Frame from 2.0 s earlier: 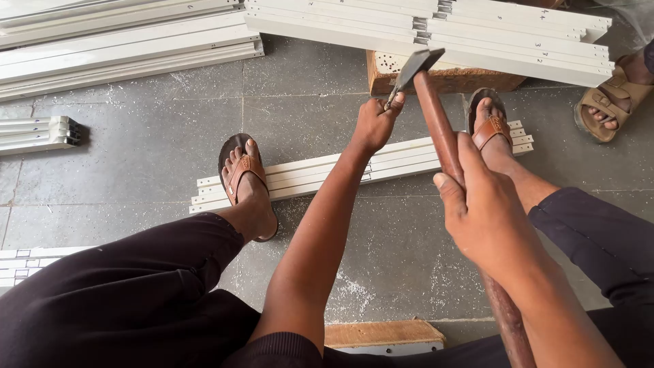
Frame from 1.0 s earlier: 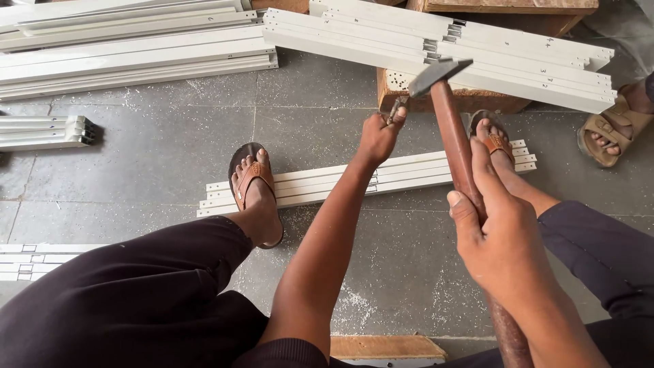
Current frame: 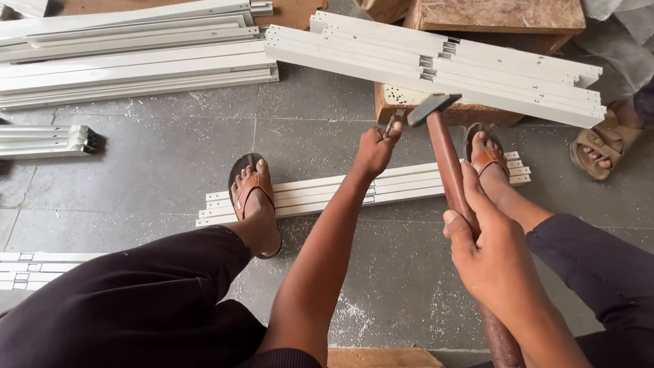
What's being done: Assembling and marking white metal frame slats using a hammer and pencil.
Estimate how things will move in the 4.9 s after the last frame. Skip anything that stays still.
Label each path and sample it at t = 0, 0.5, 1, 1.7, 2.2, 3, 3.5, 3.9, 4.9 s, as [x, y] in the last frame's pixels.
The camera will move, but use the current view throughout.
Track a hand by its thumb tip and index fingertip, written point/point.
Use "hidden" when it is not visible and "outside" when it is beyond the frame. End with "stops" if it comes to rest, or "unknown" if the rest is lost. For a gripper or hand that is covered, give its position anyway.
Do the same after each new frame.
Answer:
hammer with reddish wooden handle: [454, 184] [466, 159] [462, 180] [447, 185] [445, 188] [433, 182] [452, 183] [446, 189] [448, 188]
thin metal chisel tool with yellow end: [389, 127] [391, 127] [376, 128] [383, 129] [383, 132] [384, 137] [382, 141] [374, 133] [384, 131]
left hand: [400, 123]/[386, 148] [401, 123]/[390, 150] [388, 120]/[378, 149] [397, 120]/[385, 152] [397, 124]/[383, 153] [398, 128]/[386, 152] [394, 131]/[379, 159] [384, 121]/[377, 153] [395, 126]/[386, 153]
right hand: [448, 217]/[464, 167] [444, 210]/[471, 147] [460, 217]/[477, 164] [443, 215]/[457, 169] [437, 217]/[456, 174] [443, 218]/[448, 201] [447, 218]/[462, 168] [438, 219]/[451, 171] [441, 220]/[453, 170]

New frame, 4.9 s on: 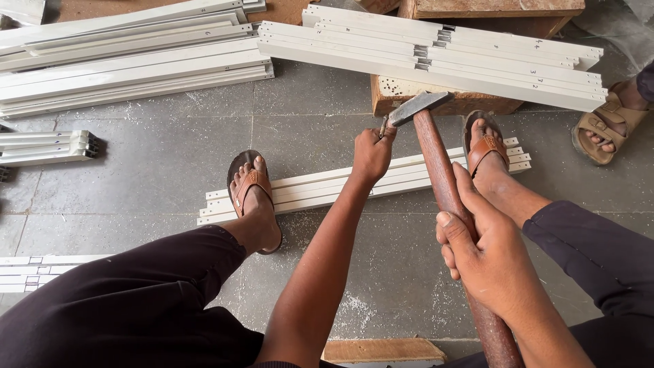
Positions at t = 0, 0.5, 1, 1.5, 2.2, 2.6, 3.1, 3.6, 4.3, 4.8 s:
hammer with reddish wooden handle: [445, 186] [452, 181] [459, 185] [448, 184] [500, 163] [460, 181] [451, 174] [454, 189] [450, 187] [448, 188]
thin metal chisel tool with yellow end: [383, 128] [394, 135] [377, 130] [376, 132] [388, 135] [377, 134] [382, 135] [363, 133] [375, 125] [374, 125]
left hand: [393, 122]/[385, 150] [405, 127]/[395, 156] [390, 120]/[377, 152] [389, 121]/[378, 156] [399, 125]/[388, 157] [390, 123]/[377, 153] [394, 124]/[379, 157] [375, 122]/[369, 153] [387, 112]/[381, 147] [387, 112]/[380, 150]
right hand: [437, 219]/[450, 167] [448, 239]/[461, 177] [456, 232]/[472, 173] [439, 225]/[460, 167] [429, 222]/[445, 171] [455, 224]/[483, 164] [440, 231]/[457, 176] [452, 234]/[463, 181] [442, 229]/[462, 176] [441, 229]/[460, 176]

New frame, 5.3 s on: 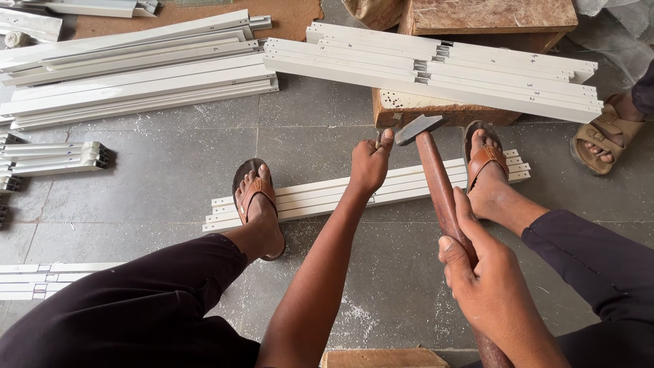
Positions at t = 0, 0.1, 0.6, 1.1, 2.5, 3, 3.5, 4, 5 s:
hammer with reddish wooden handle: [443, 200] [442, 199] [440, 202] [447, 209] [441, 215] [466, 187] [453, 206] [490, 201] [506, 196]
thin metal chisel tool with yellow end: [378, 141] [382, 142] [367, 150] [377, 141] [375, 145] [393, 155] [385, 158] [429, 216] [421, 207]
left hand: [390, 128]/[382, 163] [392, 136]/[389, 166] [383, 139]/[375, 167] [391, 127]/[382, 157] [388, 130]/[381, 165] [409, 143]/[395, 171] [401, 145]/[387, 173] [453, 224]/[462, 219] [438, 210]/[446, 205]
right hand: [437, 240]/[455, 187] [439, 243]/[456, 191] [445, 244]/[456, 200] [440, 252]/[457, 201] [436, 255]/[454, 207] [447, 251]/[458, 217] [447, 252]/[472, 194] [481, 252]/[506, 197] [494, 244]/[524, 188]

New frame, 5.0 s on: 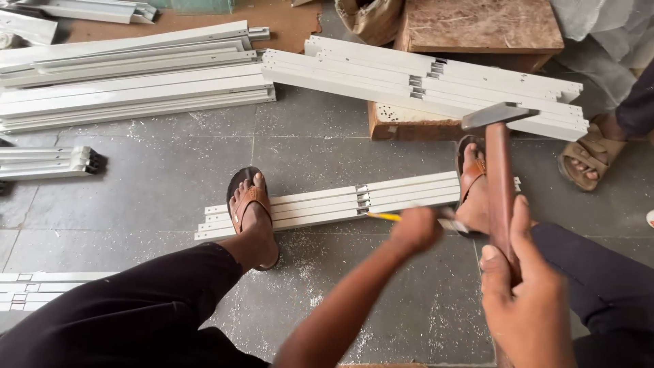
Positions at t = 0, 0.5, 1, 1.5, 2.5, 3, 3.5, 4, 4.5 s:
hammer with reddish wooden handle: [501, 210] [494, 212] [488, 215] [485, 215] [477, 216] [464, 213] [473, 220] [482, 210] [508, 209]
thin metal chisel tool with yellow end: [417, 220] [371, 165] [374, 162] [370, 163] [371, 164] [381, 167] [390, 166] [412, 194] [406, 166]
left hand: [433, 224]/[441, 219] [383, 151]/[376, 181] [387, 149]/[378, 179] [383, 148]/[377, 178] [384, 150]/[378, 181] [396, 154]/[384, 184] [405, 153]/[389, 181] [439, 187]/[442, 185] [418, 153]/[409, 171]
right hand: [490, 255]/[517, 202] [482, 262]/[511, 212] [477, 263]/[502, 210] [472, 260]/[500, 215] [466, 263]/[493, 212] [469, 282]/[495, 229] [468, 267]/[492, 219] [473, 265]/[498, 214] [441, 269]/[455, 217]

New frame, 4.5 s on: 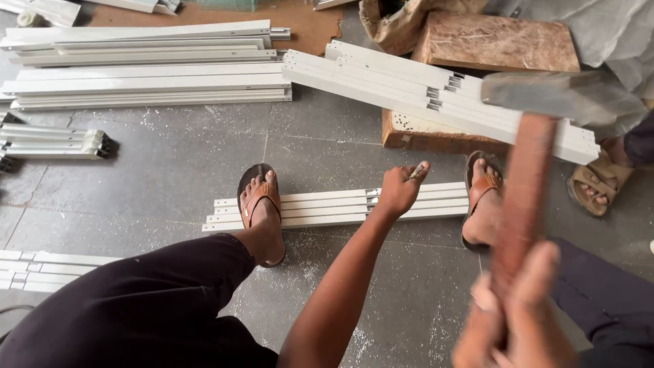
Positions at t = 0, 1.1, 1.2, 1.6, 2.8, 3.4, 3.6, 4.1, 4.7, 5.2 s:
hammer with reddish wooden handle: [517, 220] [483, 225] [483, 224] [464, 222] [481, 229] [476, 228] [467, 226] [455, 243] [464, 234] [456, 236]
thin metal chisel tool with yellow end: [414, 175] [371, 165] [366, 163] [394, 171] [368, 158] [377, 162] [397, 171] [382, 173] [367, 153] [375, 156]
left hand: [426, 163]/[416, 179] [389, 153]/[383, 182] [383, 150]/[380, 178] [408, 159]/[396, 188] [381, 141]/[381, 168] [391, 147]/[388, 175] [411, 156]/[403, 183] [399, 157]/[391, 179] [380, 137]/[380, 164] [387, 139]/[386, 167]
right hand: [448, 275]/[465, 225] [473, 274]/[501, 229] [473, 275]/[499, 228] [464, 281]/[488, 228] [470, 278]/[496, 230] [465, 281]/[495, 234] [462, 283]/[490, 235] [455, 287]/[472, 240] [456, 282]/[481, 236] [448, 282]/[474, 239]

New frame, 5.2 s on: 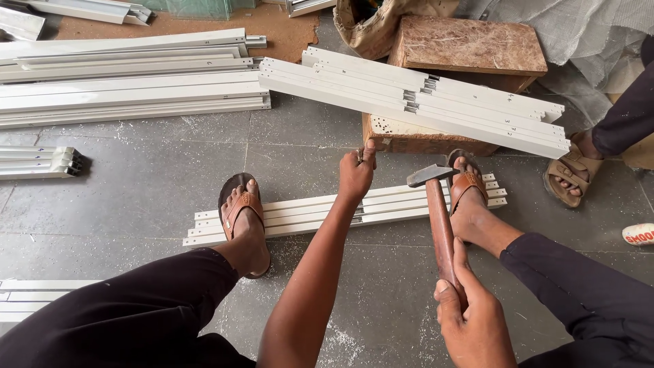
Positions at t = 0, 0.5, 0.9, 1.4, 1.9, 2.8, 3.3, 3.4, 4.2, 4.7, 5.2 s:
thin metal chisel tool with yellow end: [360, 157] [360, 158] [359, 159] [370, 164] [357, 160] [366, 166] [359, 172] [349, 162] [355, 164] [351, 168] [359, 165]
left hand: [371, 140]/[371, 168] [372, 142]/[373, 169] [372, 142]/[373, 169] [383, 149]/[379, 175] [369, 149]/[367, 174] [378, 152]/[377, 176] [367, 155]/[368, 166] [362, 150]/[363, 164] [366, 150]/[369, 167] stops
right hand: [435, 281]/[458, 237] [436, 282]/[459, 238] [435, 283]/[456, 240] [441, 288]/[466, 235] [437, 282]/[454, 233] [441, 290]/[463, 238] [436, 277]/[448, 231] [445, 278]/[463, 230] [435, 284]/[452, 237] [433, 274]/[446, 231] [434, 280]/[455, 237]

